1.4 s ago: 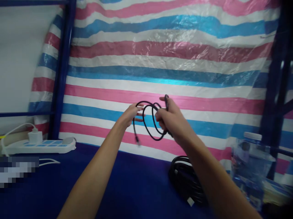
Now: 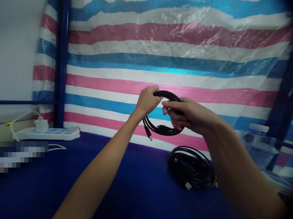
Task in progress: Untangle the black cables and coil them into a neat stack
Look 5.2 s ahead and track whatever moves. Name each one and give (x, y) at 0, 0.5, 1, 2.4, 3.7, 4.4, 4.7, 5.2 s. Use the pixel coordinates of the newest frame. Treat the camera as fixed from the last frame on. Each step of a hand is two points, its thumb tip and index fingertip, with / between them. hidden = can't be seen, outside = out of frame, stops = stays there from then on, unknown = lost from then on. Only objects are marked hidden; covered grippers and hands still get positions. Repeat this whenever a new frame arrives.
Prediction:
short black USB cable: (163, 113) (167, 111) (166, 110) (167, 112) (164, 115) (164, 115) (164, 116) (192, 104)
left hand: (159, 96)/(154, 97) (168, 97)/(163, 102) (166, 95)/(163, 101) (167, 97)/(164, 103) (162, 106)/(163, 109) (161, 106)/(161, 109) (161, 106)/(161, 109) (178, 96)/(194, 74)
right hand: (162, 104)/(165, 113) (169, 106)/(172, 112) (168, 106)/(171, 112) (169, 107)/(171, 112) (167, 112)/(167, 117) (168, 113)/(167, 117) (166, 112)/(166, 118) (199, 95)/(198, 97)

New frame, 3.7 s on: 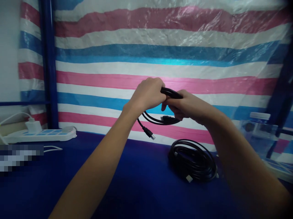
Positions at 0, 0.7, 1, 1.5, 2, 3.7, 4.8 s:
short black USB cable: (162, 108) (162, 108) (161, 109) (192, 93) (218, 92) (194, 118) (187, 148)
left hand: (159, 98)/(160, 102) (158, 98)/(159, 101) (159, 98)/(158, 102) (176, 84)/(193, 58) (187, 85)/(205, 93) (195, 111)/(191, 112) (177, 150)/(174, 143)
right hand: (165, 104)/(165, 109) (165, 105)/(165, 110) (164, 104)/(164, 110) (199, 82)/(198, 85) (223, 77)/(220, 78) (190, 107)/(191, 110) unknown

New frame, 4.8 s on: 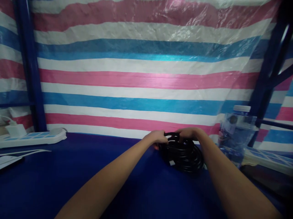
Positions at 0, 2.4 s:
short black USB cable: (178, 142) (182, 147)
left hand: (168, 145)/(166, 139) (194, 181)/(188, 162)

